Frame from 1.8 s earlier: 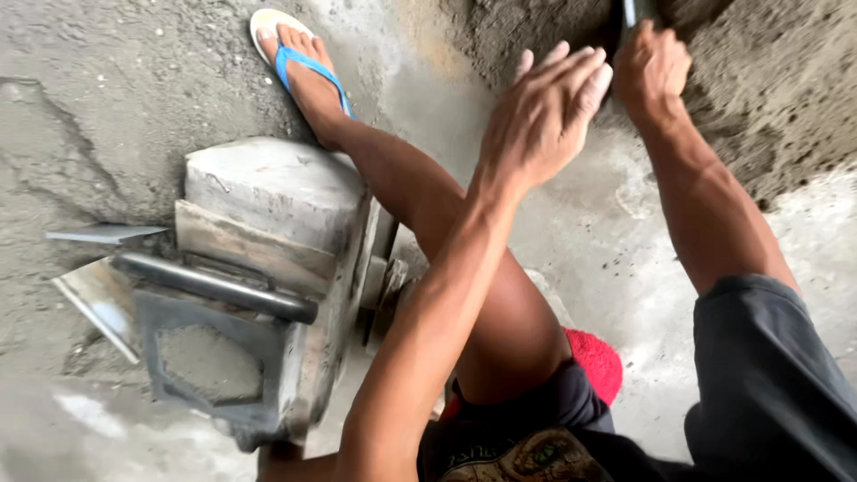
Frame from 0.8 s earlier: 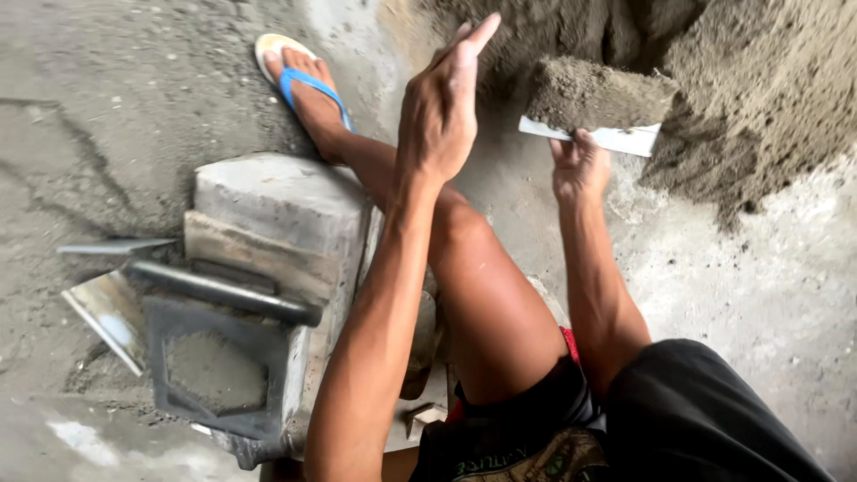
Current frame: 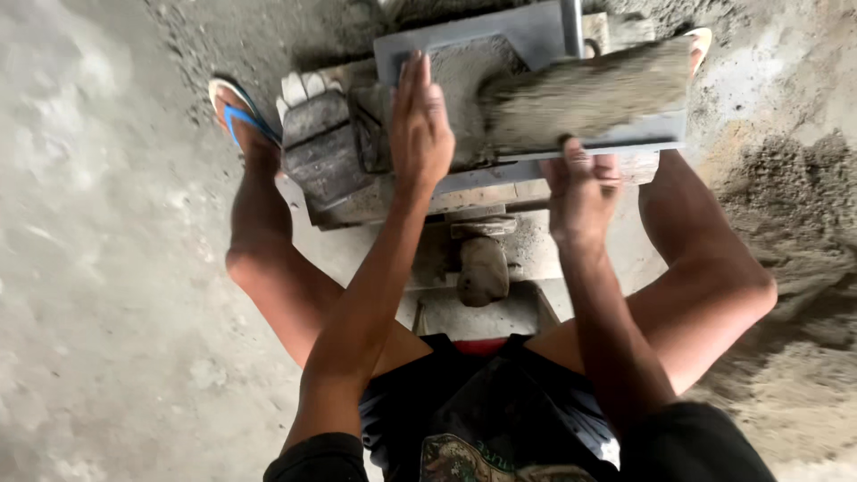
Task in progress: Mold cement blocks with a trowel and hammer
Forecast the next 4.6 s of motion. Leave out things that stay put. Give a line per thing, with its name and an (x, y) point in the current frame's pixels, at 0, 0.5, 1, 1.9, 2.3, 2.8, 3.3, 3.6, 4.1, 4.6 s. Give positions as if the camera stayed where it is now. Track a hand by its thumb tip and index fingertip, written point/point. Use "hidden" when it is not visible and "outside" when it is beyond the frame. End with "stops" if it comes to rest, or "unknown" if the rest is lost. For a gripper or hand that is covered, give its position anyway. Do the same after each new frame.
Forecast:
flat metal trowel: (592, 118) (557, 117) (524, 116) (501, 19) (522, 95) (514, 95) (594, 89) (547, 83) (463, 88) outside
left hand: (430, 91)/(422, 55) (394, 131)/(389, 89) (320, 162)/(318, 118) (420, 88)/(415, 49) (388, 104)/(390, 64) (416, 97)/(411, 56) (436, 77)/(436, 36) (458, 92)/(432, 52) (349, 35)/outside outside

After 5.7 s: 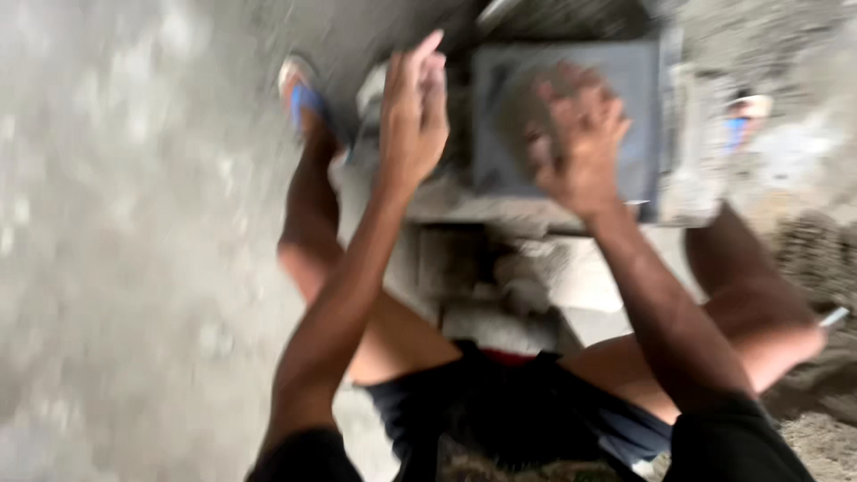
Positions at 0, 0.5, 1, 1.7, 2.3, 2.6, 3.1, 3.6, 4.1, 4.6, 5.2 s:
hexagonal metal press plate with ridge handle: hidden (408, 142) (484, 125) (548, 130) (553, 123) (556, 127) (546, 125) (546, 125) (540, 126) (543, 134) (542, 145)
dark metal pipe: (663, 120) (663, 120) (659, 134) (653, 136) (828, 106) (606, 155) (583, 164) (581, 161) (579, 155) (581, 160) (696, 113)
left hand: (434, 73)/(438, 35) (436, 153)/(412, 125) (511, 136)/(478, 106) (578, 152)/(561, 112) (592, 158)/(564, 94) (555, 193)/(521, 95) (550, 191)/(514, 91) (546, 193)/(513, 89) (544, 183)/(503, 85) (552, 188)/(508, 89) (438, 95)/(437, 108)
right hand: (537, 137)/(539, 84) (479, 160)/(466, 131) (677, 165)/(669, 167) (681, 173)/(691, 152) (848, 40)/outside (588, 143)/(580, 126) (573, 119)/(557, 167) (564, 127)/(564, 180) (560, 106)/(549, 162) (569, 147)/(552, 189) (684, 139)/(730, 117)

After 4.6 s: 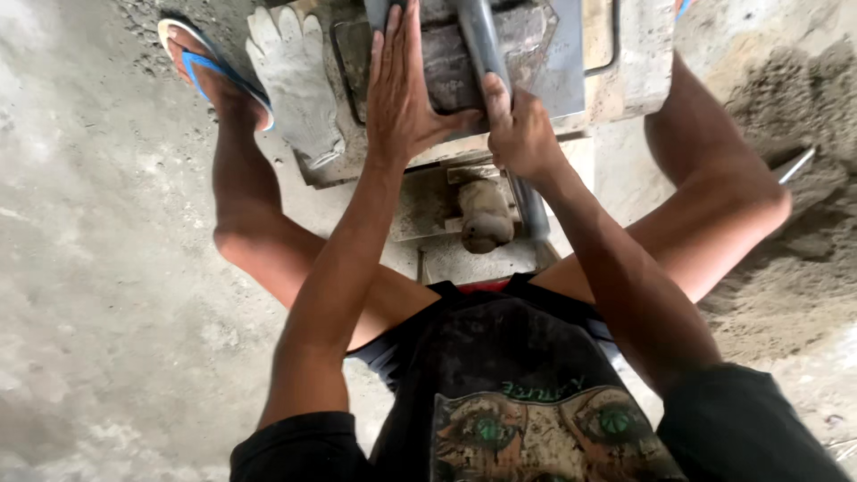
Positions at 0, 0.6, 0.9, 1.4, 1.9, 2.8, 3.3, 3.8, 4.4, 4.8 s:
square steel mold with hexagonal opening and handles: (475, 47) (475, 47) (472, 43) (462, 31) (504, 223) (469, 172) stops
hexagonal metal press plate with ridge handle: (471, 47) (474, 60) (473, 43) (470, 25) (505, 232) (510, 227) (503, 232) (316, 81) stops
dark metal pipe: (498, 100) outside hidden hidden hidden outside stops
left hand: (489, 118)/(411, 10) (338, 30)/(345, 45) (331, 19)/(344, 41) (342, 83)/(359, 101) (393, 205)/(400, 221) (501, 245)/(488, 203) (505, 260)/(502, 227) (323, 100)/(301, 62) (388, 201)/(428, 195) (394, 199)/(446, 197)
right hand: (487, 80)/(483, 126) (633, 10)/outside outside outside (594, 174)/(575, 186) (550, 212)/(547, 202) (519, 254)/(513, 224) (332, 96)/(319, 63) (611, 147)/(581, 139) (561, 150)/(540, 156)

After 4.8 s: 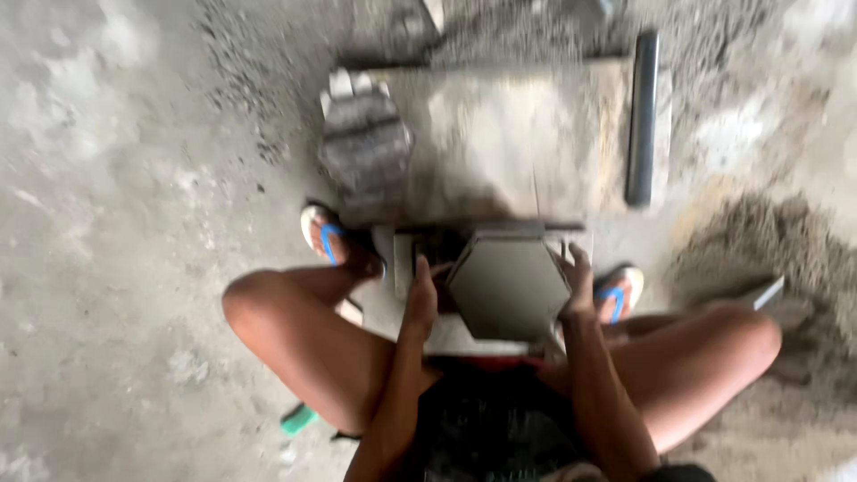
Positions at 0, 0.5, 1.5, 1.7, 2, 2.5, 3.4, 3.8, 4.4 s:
hexagonal cement block: (509, 287) hidden hidden hidden hidden outside outside outside hidden
left hand: (421, 253)/(464, 262) outside/(25, 131) unknown
right hand: (567, 243)/(545, 246) outside outside outside outside outside outside outside outside

